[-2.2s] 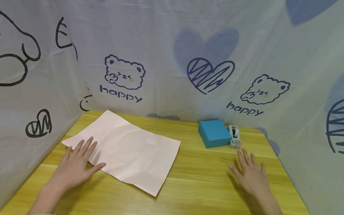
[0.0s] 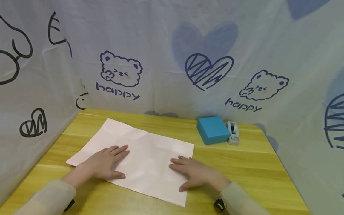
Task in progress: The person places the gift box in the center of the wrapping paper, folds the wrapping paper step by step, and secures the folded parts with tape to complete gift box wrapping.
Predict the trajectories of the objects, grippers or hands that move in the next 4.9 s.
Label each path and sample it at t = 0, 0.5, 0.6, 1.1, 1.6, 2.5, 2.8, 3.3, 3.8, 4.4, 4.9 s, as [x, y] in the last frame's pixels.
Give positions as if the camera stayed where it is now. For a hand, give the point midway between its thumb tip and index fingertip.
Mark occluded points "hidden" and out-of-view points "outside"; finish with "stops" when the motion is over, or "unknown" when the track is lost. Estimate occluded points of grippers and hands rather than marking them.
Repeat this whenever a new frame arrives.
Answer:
pink wrapping paper: [137, 160] [163, 169] [168, 171] [172, 172] [174, 174] stops
right hand: [173, 173] [197, 177] [201, 177] [208, 172] [212, 172] [212, 172] [212, 168] [219, 145] [222, 130] [219, 127] [217, 129]

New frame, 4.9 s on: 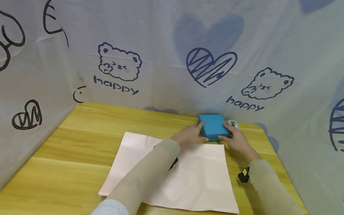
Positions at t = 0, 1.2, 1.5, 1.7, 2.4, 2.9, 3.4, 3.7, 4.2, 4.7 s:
blue gift box: [213, 127] [207, 120] [200, 124] [195, 129] [188, 151] [184, 161] [183, 164] stops
left hand: [203, 128] [194, 119] [186, 124] [180, 129] [172, 152] [169, 163] [168, 165] [169, 165] [169, 165] [169, 158]
right hand: [217, 128] [212, 124] [208, 130] [204, 136] [198, 159] [195, 168] [193, 170] [193, 170] [193, 172] [213, 163]

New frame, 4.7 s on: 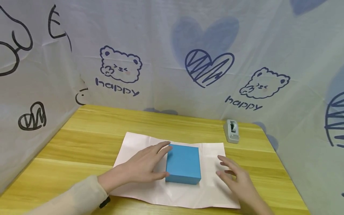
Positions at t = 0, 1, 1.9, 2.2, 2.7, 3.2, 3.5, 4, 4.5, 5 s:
blue gift box: [183, 164] [183, 164] [183, 164] [183, 164] [183, 164] [181, 163] [180, 163] [177, 162] stops
left hand: [170, 157] [175, 164] [174, 164] [174, 165] [171, 164] [170, 163] [169, 163] [167, 161] [167, 165] [167, 165]
right hand: [213, 161] [223, 158] [196, 151] [193, 162] [187, 158] [181, 159] [179, 157] [174, 157] [173, 157] [185, 153]

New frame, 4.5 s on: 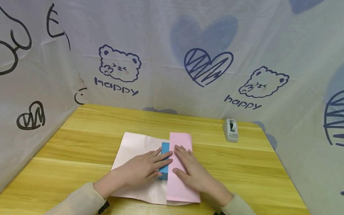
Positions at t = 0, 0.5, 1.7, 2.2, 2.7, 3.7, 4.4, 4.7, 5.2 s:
left hand: [167, 164] [166, 164] [174, 160] unknown
right hand: [173, 156] [185, 152] [186, 150] [190, 142] [189, 141] [189, 138] [191, 135] stops

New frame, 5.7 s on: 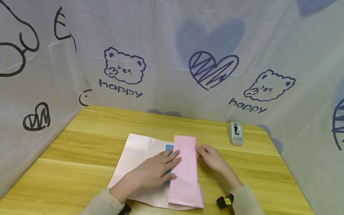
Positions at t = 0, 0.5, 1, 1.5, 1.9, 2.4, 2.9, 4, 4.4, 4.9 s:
right hand: [195, 149] [194, 167] [195, 179] [195, 182] [192, 185] [194, 184] [194, 183] [196, 190] [195, 194] [194, 200]

